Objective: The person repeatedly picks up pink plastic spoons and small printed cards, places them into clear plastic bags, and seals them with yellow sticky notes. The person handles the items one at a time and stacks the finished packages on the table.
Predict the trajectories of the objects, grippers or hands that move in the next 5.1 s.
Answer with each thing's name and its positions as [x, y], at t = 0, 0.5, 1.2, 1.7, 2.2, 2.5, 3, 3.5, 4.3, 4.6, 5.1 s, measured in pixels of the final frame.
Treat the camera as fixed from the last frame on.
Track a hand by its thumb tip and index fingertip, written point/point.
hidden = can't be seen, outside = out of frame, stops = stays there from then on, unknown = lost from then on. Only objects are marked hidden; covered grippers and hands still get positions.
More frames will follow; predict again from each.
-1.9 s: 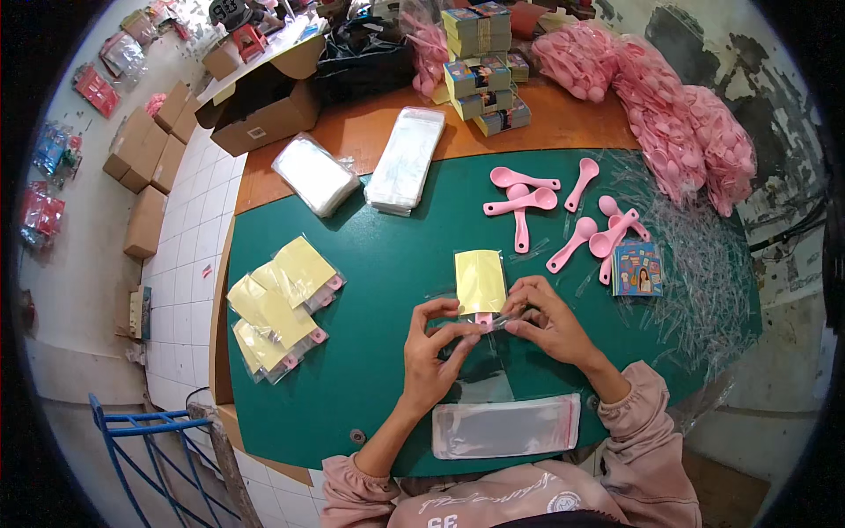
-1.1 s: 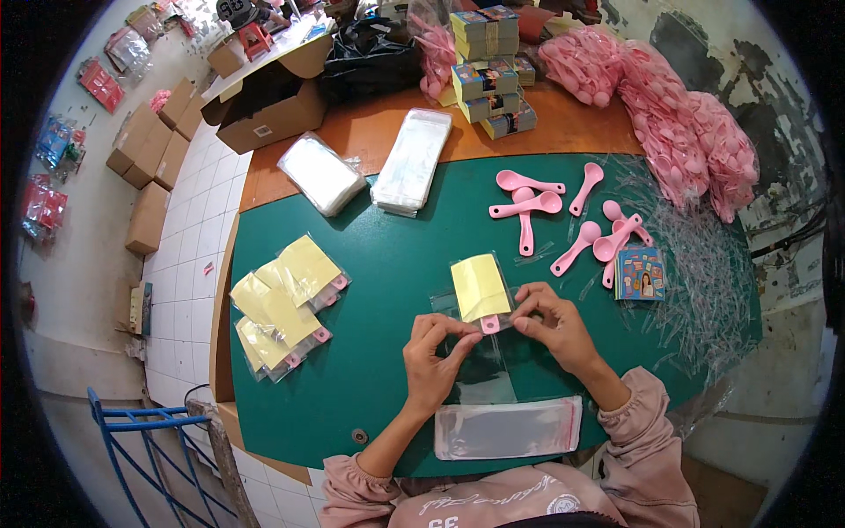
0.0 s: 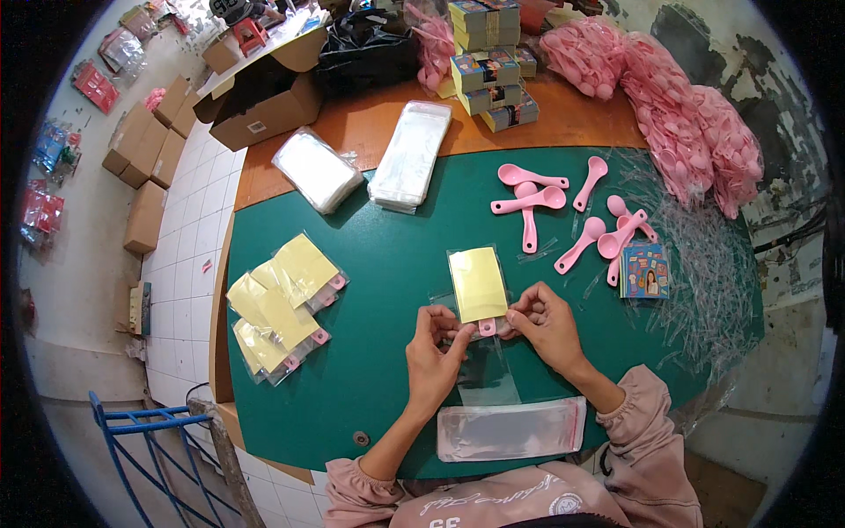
bagged pink spoon with yellow card: [478, 290] [458, 287] [305, 287] stops
clear plastic bag: [486, 375] [486, 375] [473, 358] [474, 339] [487, 340] [501, 329] [509, 313] [515, 343] [516, 359] [519, 373] [529, 308]
pink plastic spoon: [528, 218] [528, 218] [585, 222] [554, 274] [510, 329] [521, 326] [489, 348] [491, 364] [498, 377] [507, 386] [523, 316]
printed card with yellow back: [646, 271] [646, 271] [646, 271] [646, 271] [646, 271] [646, 271] [641, 268] [584, 299] [560, 337] [529, 357] [518, 291]
left hand: [467, 324]/[459, 323] [452, 327]/[440, 293] [467, 319]/[462, 300] [491, 318]/[486, 299] [499, 316]/[504, 294] [499, 315]/[515, 312] [483, 294]/[504, 289] [507, 312]/[520, 317] [514, 329]/[522, 330] [523, 351]/[513, 287] [463, 328]/[453, 288]
right hand: [510, 314]/[516, 310] [509, 310]/[505, 293] [614, 211]/[620, 202] [583, 248]/[600, 236] [538, 284]/[549, 277] [557, 282]/[554, 278] [659, 270]/[670, 259] [624, 282]/[625, 276] [587, 318]/[589, 302] [534, 355]/[533, 326] [548, 300]/[549, 283]

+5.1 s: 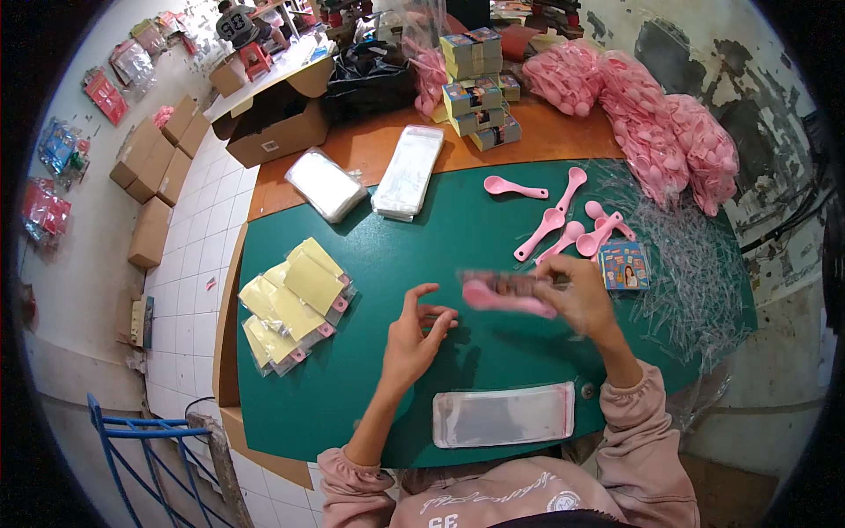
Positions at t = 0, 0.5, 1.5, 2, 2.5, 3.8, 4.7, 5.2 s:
clear plastic bag: [512, 293] [471, 284] [469, 296] [472, 296] [477, 291] [320, 277] stops
pink plastic spoon: [507, 301] [490, 298] [482, 307] [485, 304] [493, 312] hidden hidden hidden
printed card with yellow back: [503, 282] [469, 268] [469, 275] [467, 275] [473, 280] [316, 272] stops
pink plastic spoon: [540, 234] [540, 234] [540, 234] [540, 234] [540, 234] [544, 223] [565, 279] [575, 281]
clear plastic bag: hidden hidden hidden hidden hidden [508, 415] [508, 412] [508, 374]
left hand: [456, 320]/[447, 287] [456, 331]/[446, 303] [455, 330]/[448, 303] [458, 331]/[468, 324] [467, 336]/[465, 327] [500, 361]/[501, 343] [532, 396]/[533, 384] [505, 361]/[501, 348]
right hand: [531, 292]/[532, 277] [482, 354]/[478, 335] [620, 311]/[622, 296] [514, 336]/[505, 299] [503, 330]/[506, 322] [552, 233]/[543, 222] [567, 270]/[567, 262] [610, 259]/[603, 257]

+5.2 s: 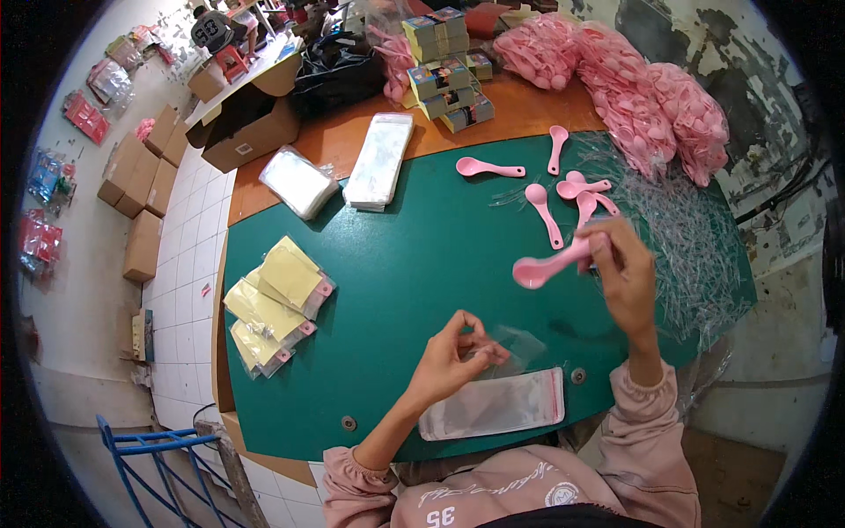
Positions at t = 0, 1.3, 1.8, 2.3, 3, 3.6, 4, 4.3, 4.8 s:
pink plastic spoon: [554, 263] [471, 358] [466, 351] [466, 361] [460, 354] [417, 334] [434, 334] [457, 333] [450, 331]
clear plastic bag: [491, 363] [484, 327] [485, 321] [482, 338] [477, 337] [429, 302] [448, 307] [466, 319] [461, 317]
printed card with yellow back: [607, 240] [607, 240] [621, 241] [532, 293] [482, 324] [428, 294] [447, 301] [463, 311] [456, 308]
left hand: [490, 348]/[484, 334] [471, 298]/[497, 303] [468, 296]/[493, 301] [472, 305]/[491, 317] [485, 309]/[490, 282] [418, 275]/[430, 280] [443, 288]/[450, 292] [467, 305]/[461, 286] [440, 333]/[438, 312]
right hand: [593, 237]/[585, 235] [592, 259]/[590, 249] [656, 218]/[664, 211] [567, 278]/[562, 268] [509, 309]/[507, 293] [502, 352]/[485, 349] [628, 192]/[620, 177] [485, 313]/[477, 299] [499, 312]/[494, 304]

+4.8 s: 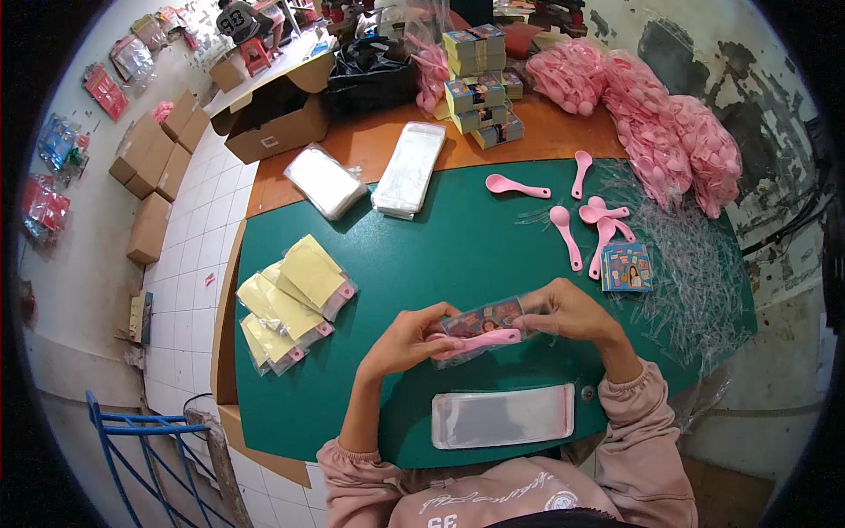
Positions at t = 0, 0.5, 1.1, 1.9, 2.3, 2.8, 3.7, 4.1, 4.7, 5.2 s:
pile of yellow packages: [288, 306] [288, 306] [288, 306] [288, 306] [288, 306] [288, 306] [288, 306] [288, 306] [294, 296] [232, 263]
pink plastic spoon: [473, 343] [496, 292] hidden hidden hidden [503, 318] [510, 324] [508, 325] hidden hidden
clear plastic bag: [485, 330] [509, 292] [493, 280] [498, 291] [498, 296] [494, 295] [500, 289] [496, 291] [307, 275] hidden
printed card with yellow back: [482, 321] [497, 283] [499, 264] [498, 276] [498, 285] [494, 283] [499, 283] [495, 286] [305, 271] hidden
pink plastic spoon: [516, 187] [516, 187] [516, 187] [516, 187] [516, 187] [516, 187] [516, 187] [516, 187] [518, 186] [551, 187]
left hand: [459, 344]/[457, 324] [462, 325]/[439, 289] [449, 330]/[439, 308] [466, 332]/[465, 307] [481, 328]/[477, 300] [478, 322]/[490, 320] [482, 326]/[476, 320] [481, 325]/[477, 313] [344, 319]/[318, 284] [259, 277]/[244, 258]
right hand: [519, 327]/[514, 319] [520, 301]/[524, 285] [478, 341]/[472, 324] [485, 352]/[491, 341] [490, 358]/[495, 349] [669, 236]/[667, 217] [518, 318]/[523, 314] [517, 318]/[522, 308] [542, 194]/[539, 191] [575, 206]/[572, 193]

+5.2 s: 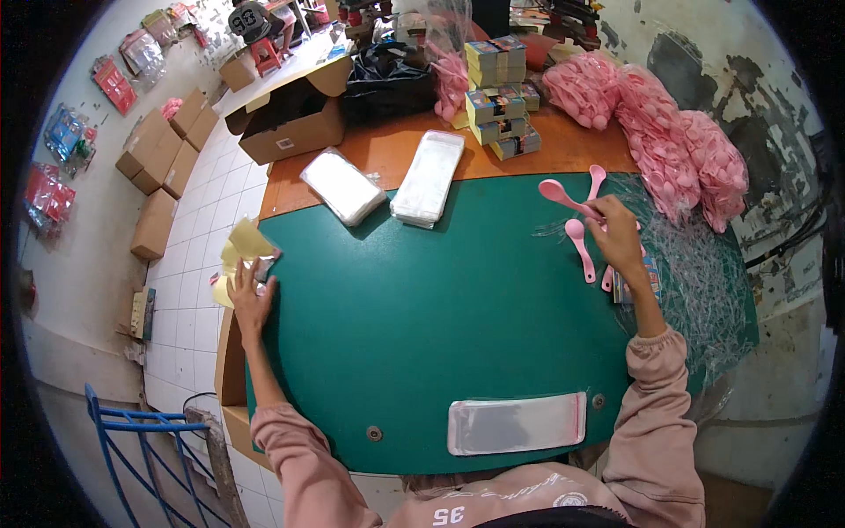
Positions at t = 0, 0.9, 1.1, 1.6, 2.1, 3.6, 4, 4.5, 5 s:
pink plastic spoon: [569, 201] [595, 306] [602, 325] [587, 398] [590, 348] [499, 363] [502, 371] [512, 383] [531, 296]
clear plastic bag: [516, 424] [521, 418] [521, 411] [517, 414] [507, 395] [514, 329] [516, 347] [521, 366] [537, 306]
printed card with yellow back: [639, 280] [639, 280] [639, 280] [639, 280] [639, 280] [636, 273] [569, 325] [525, 355] [525, 288]
left hand: [270, 280]/[255, 259] [540, 404]/[546, 389] [535, 393]/[542, 383] [528, 390]/[527, 385] [525, 371]/[521, 345] [511, 314]/[525, 321] [523, 327]/[525, 338] [510, 363]/[506, 304] [479, 326]/[463, 290]
right hand: [590, 220]/[587, 207] [609, 280]/[607, 269] [625, 296]/[621, 283] [596, 376]/[595, 366] [617, 335]/[621, 321] [654, 278]/[660, 270] [597, 318]/[595, 304] [548, 347]/[546, 334] [538, 314]/[543, 297]

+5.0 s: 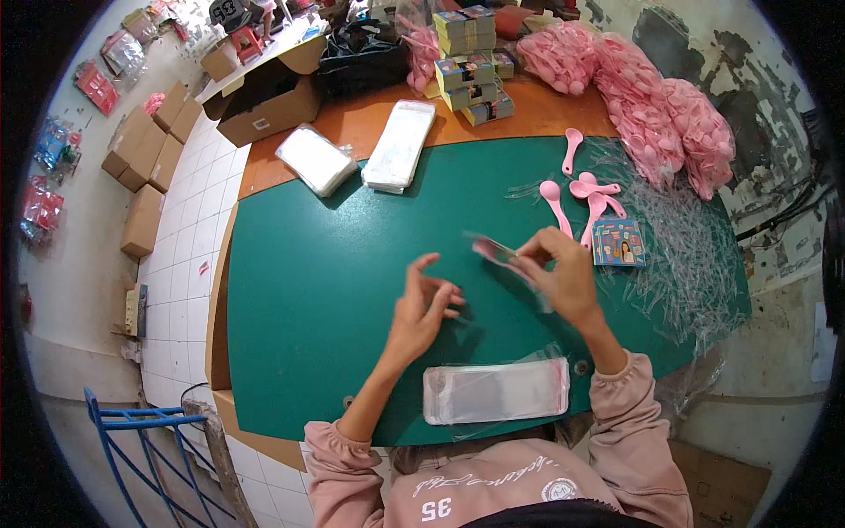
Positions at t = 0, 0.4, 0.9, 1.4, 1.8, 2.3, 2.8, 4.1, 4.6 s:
pink plastic spoon: [499, 255] [484, 269] [482, 283] [485, 283] [486, 287] [487, 291] [489, 294] hidden hidden
clear plastic bag: [510, 268] [475, 255] [471, 265] [475, 274] [476, 280] [473, 268] [472, 265] hidden hidden
printed card with yellow back: [496, 249] [475, 236] [471, 250] [475, 246] [473, 252] [471, 256] [471, 259] hidden hidden
pink plastic spoon: [557, 209] [557, 209] [557, 209] [557, 209] [557, 209] [557, 209] [557, 209] [607, 239] [565, 345]
left hand: [451, 290]/[435, 255] [452, 304]/[443, 270] [453, 307]/[445, 269] [452, 302]/[444, 261] [452, 307]/[460, 296] [460, 314]/[457, 305] [459, 300]/[452, 295] [523, 367]/[529, 345] [515, 355]/[509, 346]
right hand: [510, 276]/[515, 259] [471, 318]/[471, 298] [465, 335]/[467, 322] [669, 216]/[669, 210] [502, 308]/[498, 290] [497, 302]/[499, 295] [497, 288]/[505, 287] [636, 236]/[637, 230] [598, 310]/[599, 296]

